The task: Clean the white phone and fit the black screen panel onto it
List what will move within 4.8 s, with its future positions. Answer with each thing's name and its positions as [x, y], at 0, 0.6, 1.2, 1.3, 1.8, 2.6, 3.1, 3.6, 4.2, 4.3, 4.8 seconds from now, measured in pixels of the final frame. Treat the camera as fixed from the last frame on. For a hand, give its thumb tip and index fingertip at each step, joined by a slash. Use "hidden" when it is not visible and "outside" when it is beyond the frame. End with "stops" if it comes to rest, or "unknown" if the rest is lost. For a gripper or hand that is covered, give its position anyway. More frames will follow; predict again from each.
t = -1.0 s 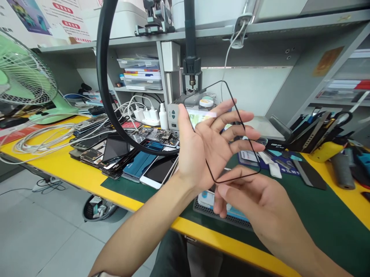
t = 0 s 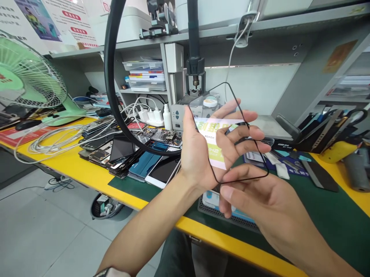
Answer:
right hand: [225, 186]/[226, 184] [221, 186]/[220, 184] [221, 196]/[223, 187] [222, 198]/[223, 187] [219, 189]/[223, 187] [221, 191]/[222, 184] [221, 189]/[222, 185] [223, 195]/[224, 185] [219, 178]/[223, 189] stops

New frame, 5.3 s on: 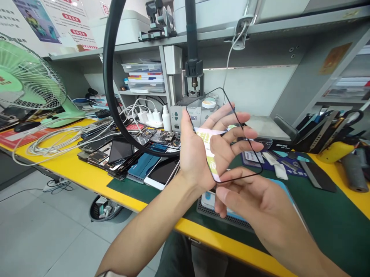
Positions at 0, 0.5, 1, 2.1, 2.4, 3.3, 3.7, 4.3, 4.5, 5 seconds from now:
black-edged glass screen panel: [222, 135] [227, 136] [226, 139] [226, 140] [225, 141] [229, 144] [231, 144] [230, 143] [229, 142] [226, 139]
left hand: [187, 109]/[235, 100] [189, 109]/[246, 104] [194, 109]/[245, 103] [195, 111]/[246, 109] [197, 109]/[246, 109] [205, 108]/[260, 105] [205, 108]/[262, 104] [201, 107]/[260, 110] [200, 108]/[253, 107] [195, 108]/[251, 105]
right hand: [216, 186]/[217, 185] [217, 181]/[221, 195] [221, 182]/[242, 196] [251, 170]/[262, 199] [257, 167]/[243, 189] [240, 198]/[235, 187] [237, 202]/[228, 181] [238, 199]/[231, 187] [242, 198]/[233, 180] [239, 194]/[232, 181]

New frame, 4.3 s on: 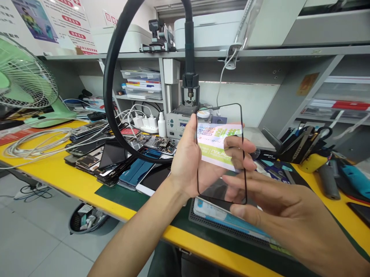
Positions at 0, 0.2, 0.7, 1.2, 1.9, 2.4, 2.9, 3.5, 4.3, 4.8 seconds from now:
black-edged glass screen panel: [221, 152] [220, 152] [217, 149] [215, 149] [223, 134] [231, 132] [233, 138] [256, 157] [282, 170] [288, 172]
left hand: [196, 118]/[246, 126] [195, 119]/[241, 122] [190, 118]/[239, 120] [188, 117]/[233, 118] [190, 116]/[256, 132] [200, 115]/[268, 137] [203, 118]/[271, 138] [227, 136]/[296, 169] [237, 145]/[306, 184] [241, 148]/[305, 186]
right hand: [228, 206]/[221, 194] [231, 205]/[223, 188] [229, 201]/[222, 188] [229, 198]/[227, 201] [233, 185]/[233, 197] [233, 186]/[234, 198] [233, 187]/[242, 206] outside/[309, 103] outside/[302, 130] outside/[324, 128]

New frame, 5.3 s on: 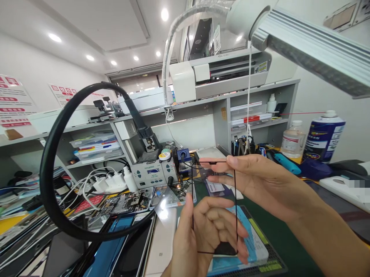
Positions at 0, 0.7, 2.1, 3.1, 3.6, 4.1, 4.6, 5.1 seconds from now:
black-edged glass screen panel: [214, 207] [215, 205] [203, 200] [210, 200] [211, 199] [212, 200] [212, 200] [213, 203]
left hand: [187, 193]/[236, 208] [190, 190]/[233, 204] [181, 188]/[225, 199] [189, 187]/[226, 200] [188, 187]/[226, 198] [189, 187]/[227, 198] [189, 186]/[227, 199] [189, 188]/[232, 202]
right hand: [229, 157]/[217, 170] [219, 162]/[217, 171] [225, 172]/[208, 181] [221, 155]/[218, 189] [224, 155]/[217, 186] [226, 155]/[220, 181] [227, 158]/[222, 174] [231, 158]/[216, 166]

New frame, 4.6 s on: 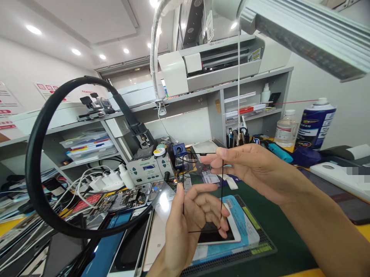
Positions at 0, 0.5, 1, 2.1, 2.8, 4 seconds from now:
left hand: [181, 180]/[218, 190] [181, 182]/[223, 192] stops
right hand: [215, 150]/[211, 166] [220, 150]/[207, 158] [219, 151]/[214, 164] [220, 153]/[213, 166] [222, 152]/[219, 168] [220, 152]/[209, 162]

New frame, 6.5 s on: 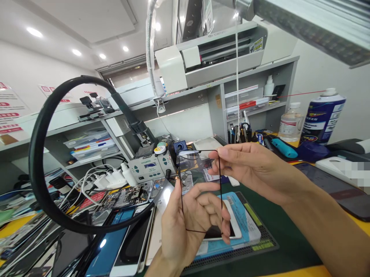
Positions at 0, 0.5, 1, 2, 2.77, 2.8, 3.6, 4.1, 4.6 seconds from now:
right hand: [218, 148]/[209, 160] [218, 149]/[211, 161] [218, 148]/[209, 160] [215, 154]/[209, 148] [219, 155]/[200, 163] [220, 151]/[200, 164] [212, 162]/[204, 162] [214, 149]/[211, 163] [213, 152]/[211, 158]

